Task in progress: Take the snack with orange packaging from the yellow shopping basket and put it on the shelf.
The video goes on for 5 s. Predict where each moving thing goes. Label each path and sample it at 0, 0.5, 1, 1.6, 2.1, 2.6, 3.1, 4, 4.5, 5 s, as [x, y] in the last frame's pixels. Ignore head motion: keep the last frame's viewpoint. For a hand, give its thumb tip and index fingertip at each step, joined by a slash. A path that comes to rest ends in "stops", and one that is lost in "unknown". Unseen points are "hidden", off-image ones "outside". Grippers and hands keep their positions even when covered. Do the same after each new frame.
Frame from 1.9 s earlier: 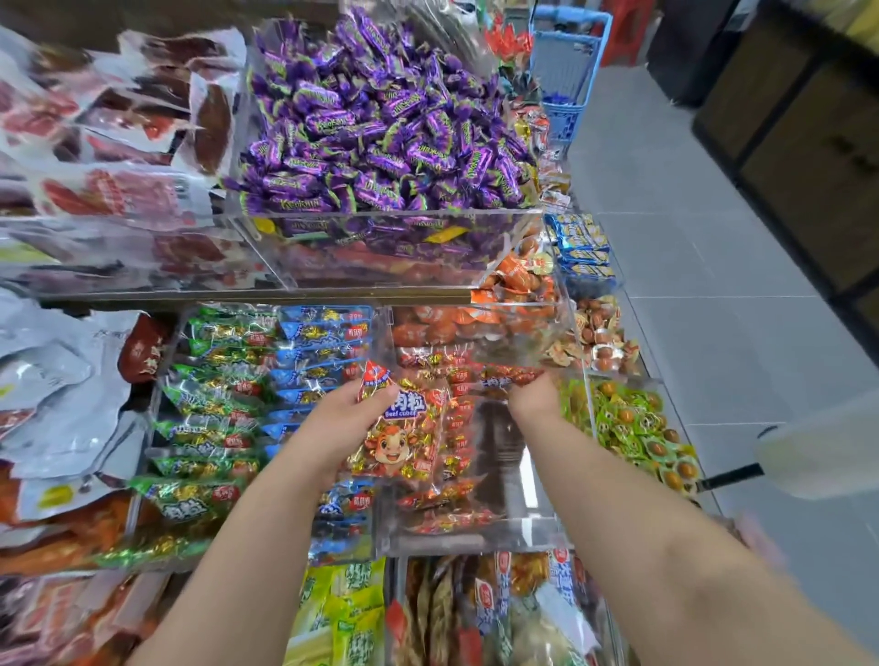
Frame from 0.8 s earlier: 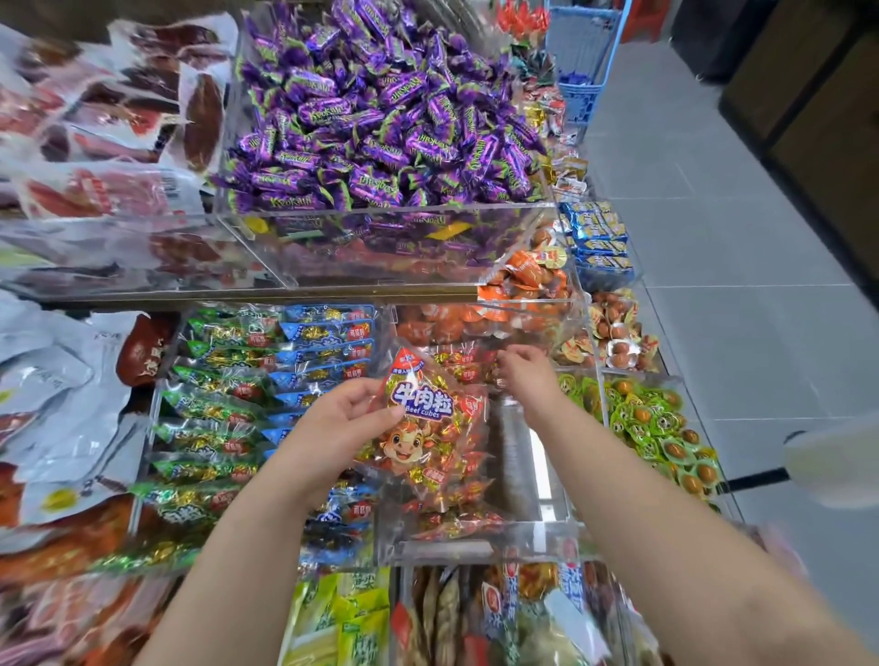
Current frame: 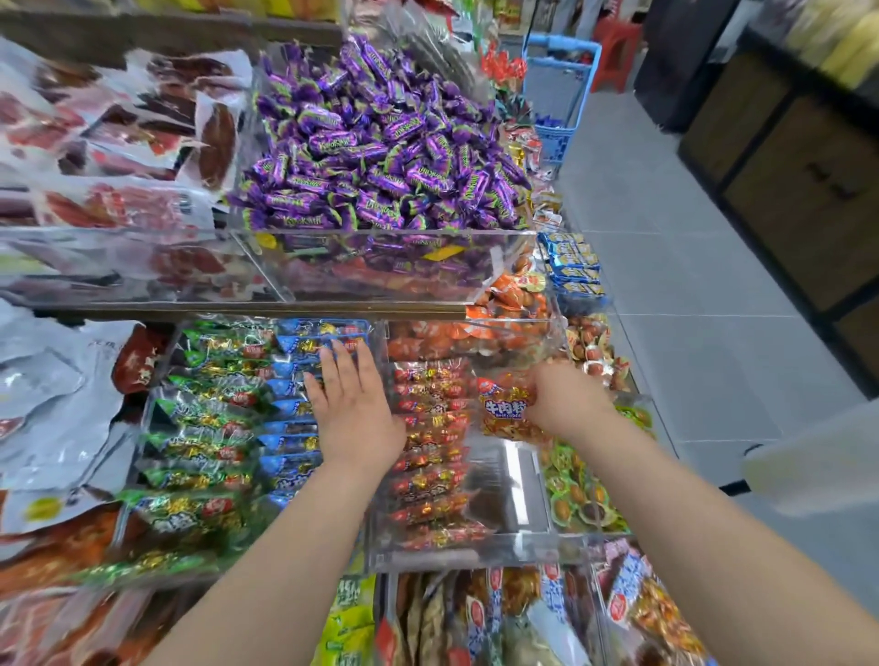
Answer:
orange beef cube snack packet: [507, 404] [502, 398] [482, 381] [481, 379] [482, 385] [495, 387] [510, 429] hidden hidden hidden
left hand: [400, 407]/[349, 337] [388, 406]/[354, 339] [403, 393]/[364, 348] [392, 392]/[363, 343] [391, 393]/[363, 345] [393, 397]/[365, 348] [457, 463]/[450, 444] outside outside outside
right hand: [532, 406]/[532, 392] [542, 388]/[528, 375] [496, 398]/[482, 357] [477, 383]/[494, 353] [490, 376]/[487, 375] [491, 405]/[488, 394] [615, 575]/[608, 564] outside outside outside

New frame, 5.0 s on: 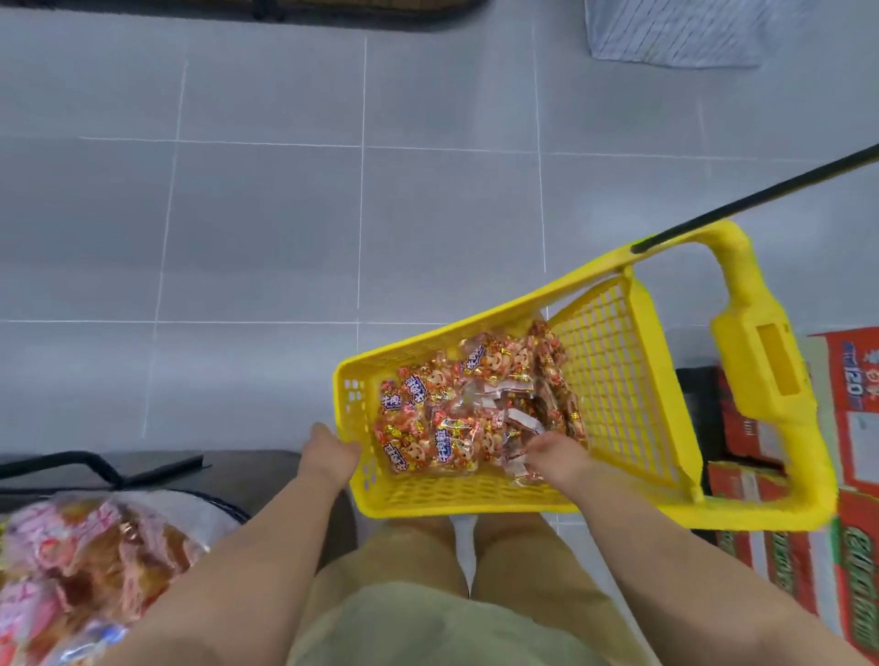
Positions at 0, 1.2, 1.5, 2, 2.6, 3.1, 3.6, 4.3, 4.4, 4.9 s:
orange beef cube snack packet: [522, 437] [526, 407] [489, 411] [422, 431] [434, 422] hidden hidden hidden hidden hidden
orange beef cube snack packet: [463, 439] [463, 439] [463, 439] [463, 439] [512, 441] [480, 407] [454, 429] [370, 460] [307, 502] outside
orange beef cube snack packet: hidden hidden hidden hidden hidden hidden [554, 405] [496, 400] [429, 444] outside
left hand: [355, 446]/[335, 444] [392, 388]/[374, 376] [472, 403]/[463, 395] [416, 436]/[400, 422] [432, 434]/[416, 402] [500, 401]/[442, 370] [467, 415]/[427, 401] [389, 473]/[368, 458] [310, 532]/[288, 517] outside
right hand: [536, 451]/[526, 459] [540, 390]/[537, 395] [509, 383]/[502, 393] [502, 476]/[497, 453] [540, 442]/[531, 443] [523, 407]/[518, 398] [553, 423]/[559, 417] [494, 422]/[493, 393] [432, 477]/[420, 444] outside

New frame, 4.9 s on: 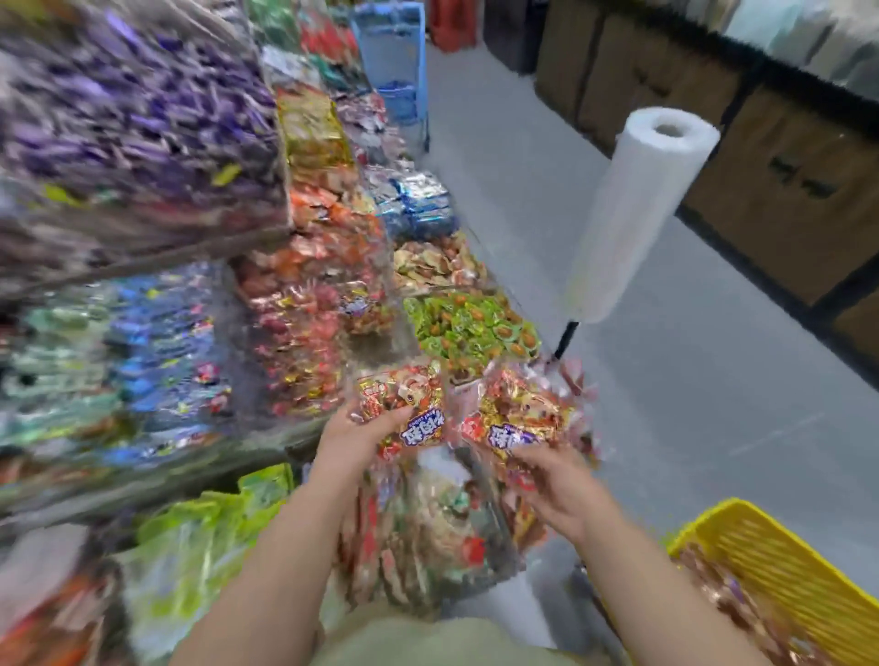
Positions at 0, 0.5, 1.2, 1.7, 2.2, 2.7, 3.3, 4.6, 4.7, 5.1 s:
orange beef cube snack packet: hidden hidden hidden hidden hidden hidden hidden [219, 317] [212, 319] [205, 331]
orange beef cube snack packet: [404, 406] [247, 366] [261, 324] [269, 317] [243, 317] [241, 320] [246, 320] [357, 249] [354, 275] [352, 317]
orange beef cube snack packet: [518, 415] [365, 266] [345, 305] [353, 312] [354, 296] [352, 299] [359, 310] [331, 306] hidden hidden
left hand: [411, 398]/[363, 384] [240, 364]/[210, 358] [250, 316]/[226, 310] [262, 305]/[239, 300] [240, 308]/[220, 305] [238, 309]/[212, 303] [245, 313]/[223, 309] [207, 299]/[188, 321] [195, 303]/[173, 321] [192, 318]/[177, 328]
right hand: [501, 457]/[512, 438] [359, 263]/[374, 239] [356, 301]/[334, 306] [364, 326]/[329, 281] [369, 322]/[356, 300] [369, 306]/[353, 295] [366, 330]/[383, 299] [340, 246]/[349, 237] [351, 267]/[361, 259] [362, 308]/[356, 310]

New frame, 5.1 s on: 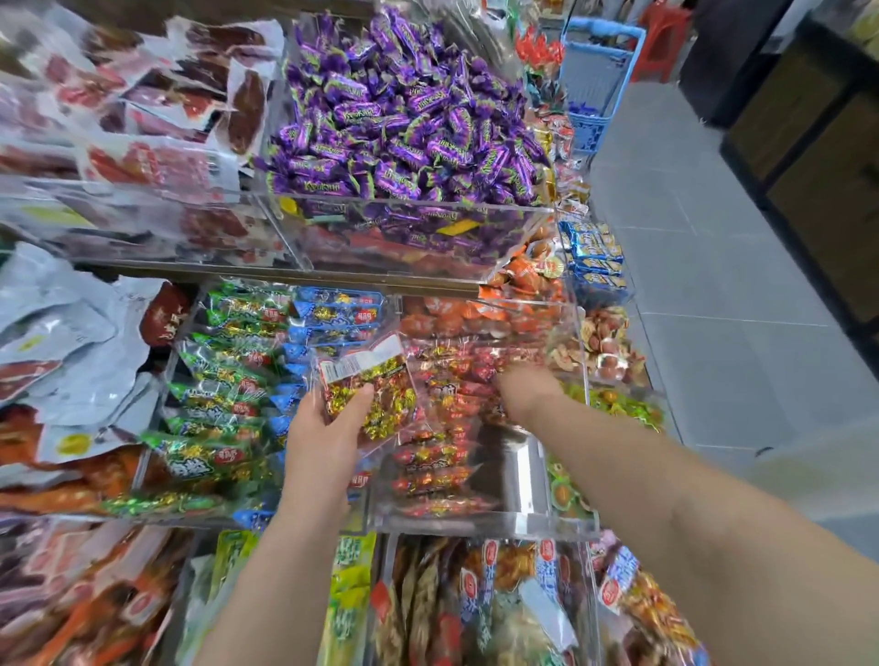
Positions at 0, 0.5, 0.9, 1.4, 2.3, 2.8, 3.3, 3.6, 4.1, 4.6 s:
orange beef cube snack packet: [368, 391] [395, 394] [394, 400] [387, 403] [427, 408] [478, 441] [503, 414] [503, 413] [497, 403] [498, 402]
orange beef cube snack packet: [497, 391] [503, 395] [499, 400] [505, 377] [510, 375] [513, 373] [513, 373] hidden hidden hidden
left hand: [365, 380]/[339, 372] [385, 374]/[361, 372] [388, 379]/[370, 378] [385, 377]/[367, 375] [387, 412]/[397, 402] [459, 422]/[464, 438] [397, 402]/[343, 332] stops
right hand: [518, 393]/[505, 387] [533, 403]/[512, 380] [498, 439]/[482, 368] [510, 407]/[491, 342] [470, 429]/[488, 366] [512, 459]/[495, 428] [528, 404]/[511, 394] [499, 443]/[504, 379] [519, 427]/[503, 361] [520, 426]/[507, 362]

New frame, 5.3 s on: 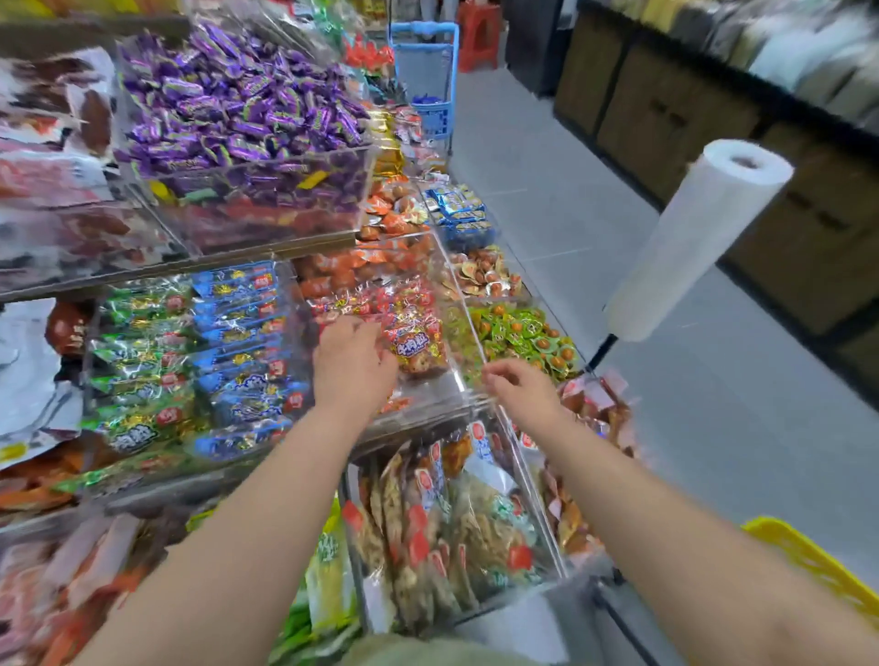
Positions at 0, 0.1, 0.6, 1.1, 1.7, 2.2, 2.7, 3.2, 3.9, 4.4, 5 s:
orange beef cube snack packet: hidden hidden hidden outside outside outside outside outside [750, 602] hidden hidden
orange beef cube snack packet: hidden hidden hidden outside outside outside outside outside outside outside [774, 631]
left hand: [380, 351]/[372, 332] [460, 395]/[459, 388] outside outside [756, 554]/[765, 552] [726, 537]/[707, 546] [719, 537]/[720, 549] [861, 636]/[841, 618] [771, 605]/[762, 588] [871, 659]/[785, 617] [799, 641]/[778, 614]
right hand: [486, 377]/[475, 369] [542, 434]/[534, 425] outside outside outside outside outside outside outside outside outside

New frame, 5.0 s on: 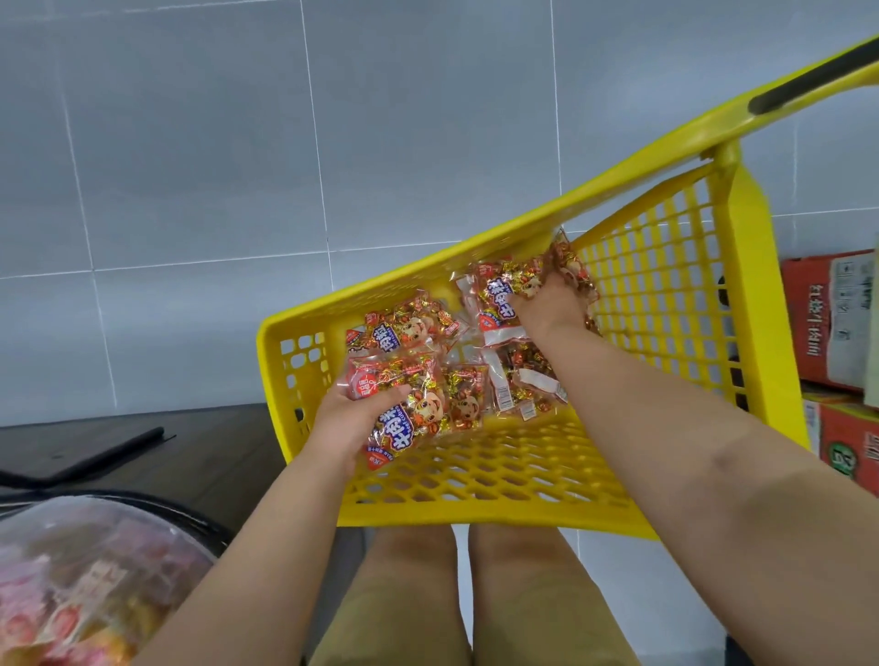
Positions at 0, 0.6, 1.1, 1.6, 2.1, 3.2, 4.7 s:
orange beef cube snack packet: [398, 402] [362, 502] outside outside outside outside outside
orange beef cube snack packet: [505, 295] [508, 392] outside outside outside outside hidden
left hand: [412, 388]/[386, 376] [371, 495]/[344, 477] outside outside outside unknown
right hand: [510, 291]/[548, 270] [509, 359]/[538, 346] outside/[255, 573] outside outside outside outside

